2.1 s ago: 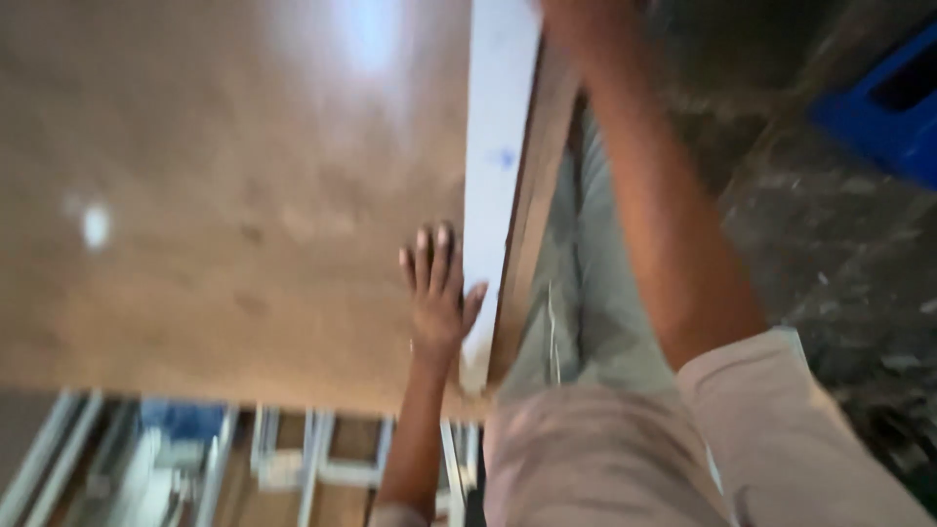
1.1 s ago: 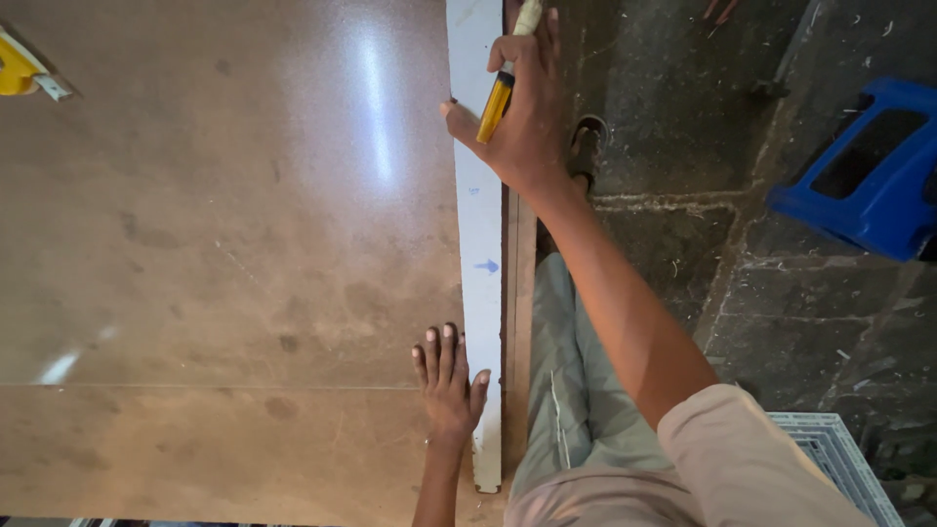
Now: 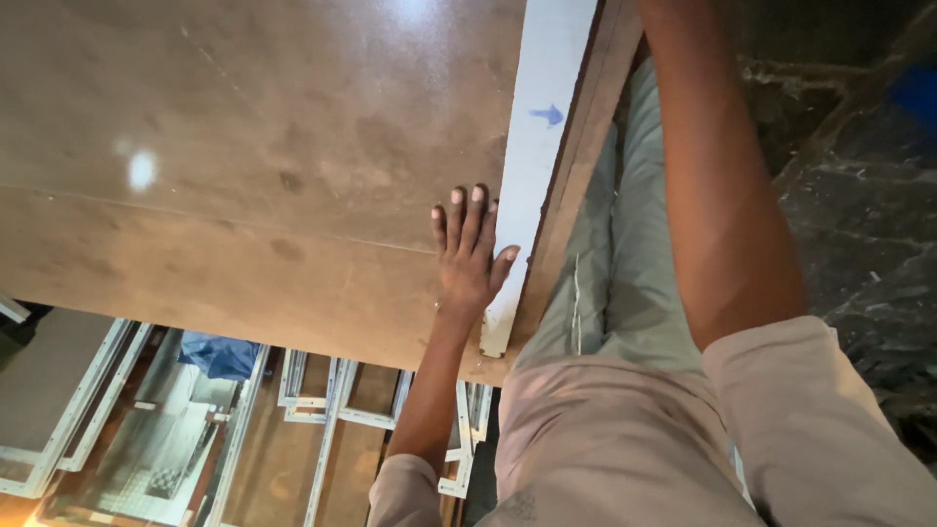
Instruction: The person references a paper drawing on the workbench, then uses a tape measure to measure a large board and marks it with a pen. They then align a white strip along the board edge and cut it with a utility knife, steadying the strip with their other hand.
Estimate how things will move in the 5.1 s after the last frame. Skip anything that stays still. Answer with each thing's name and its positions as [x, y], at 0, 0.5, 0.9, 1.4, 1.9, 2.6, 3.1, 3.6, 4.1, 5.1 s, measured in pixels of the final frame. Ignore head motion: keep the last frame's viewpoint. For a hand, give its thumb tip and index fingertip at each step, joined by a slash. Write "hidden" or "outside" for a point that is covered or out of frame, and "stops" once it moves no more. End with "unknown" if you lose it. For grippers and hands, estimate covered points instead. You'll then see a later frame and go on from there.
long white strip: [549, 66] [552, 62] [557, 21] outside outside outside outside outside outside hidden
yellow-handled cutting knife: hidden hidden hidden outside hidden hidden hidden hidden hidden [567, 203]
left hand: [516, 244]/[491, 200] [515, 245]/[491, 203] [516, 133]/[489, 96] outside outside outside outside outside outside unknown

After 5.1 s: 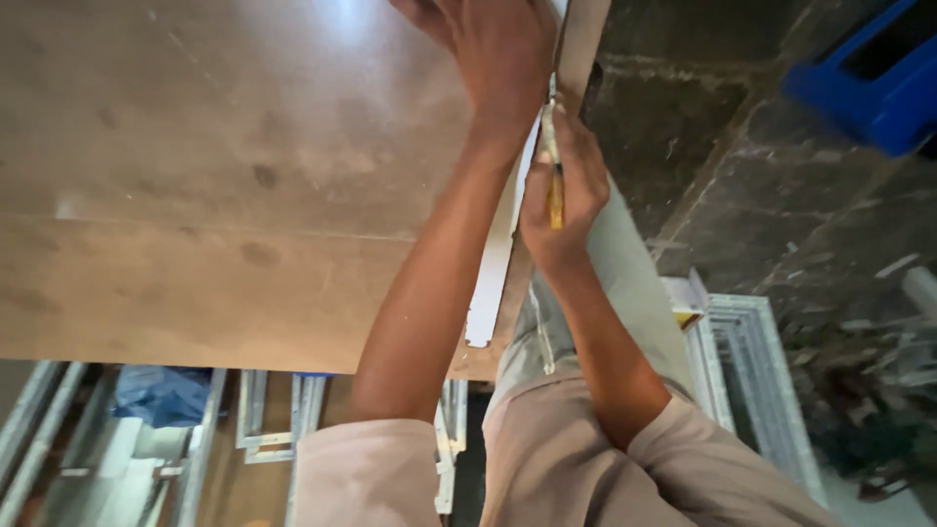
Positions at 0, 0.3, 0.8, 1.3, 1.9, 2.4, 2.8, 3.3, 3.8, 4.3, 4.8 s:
long white strip: hidden hidden hidden [511, 123] [391, 320] [302, 315] [305, 339] stops
yellow-handled cutting knife: [553, 158] [530, 244] [513, 307] [594, 360] [520, 356] [513, 425] [774, 2] outside outside outside outside
clear glass sheet: [278, 95] [278, 95] [278, 95] [278, 95] [278, 95] [278, 95] [278, 95] outside outside outside outside
right hand: [549, 154]/[557, 110] [526, 242]/[533, 206] [505, 303]/[514, 274] [588, 359]/[581, 340] [530, 372]/[510, 360] [529, 438]/[498, 441] [754, 7]/outside outside outside outside outside

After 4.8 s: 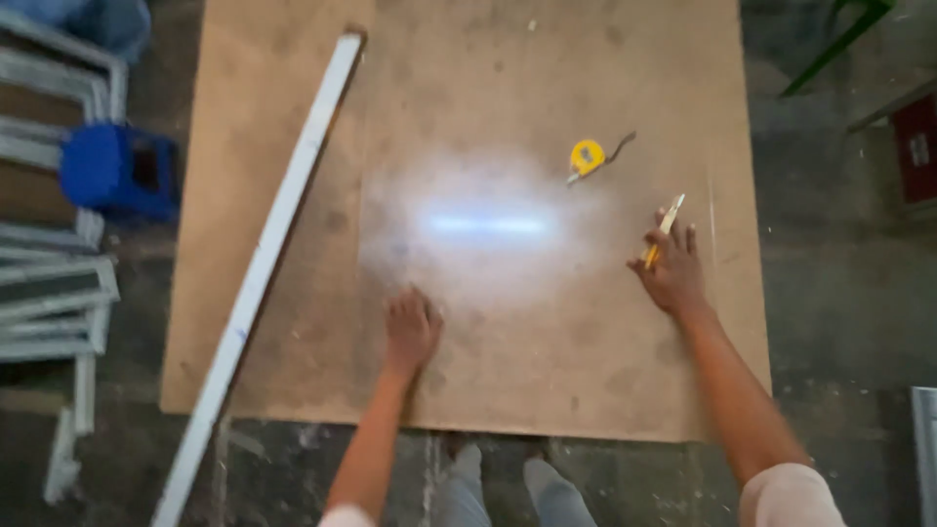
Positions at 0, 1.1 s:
yellow-handled cutting knife: [665, 230] [807, 487]
left hand: [445, 321]/[422, 298] [413, 448]/[406, 459]
right hand: [630, 263]/[648, 236] [828, 520]/[803, 464]

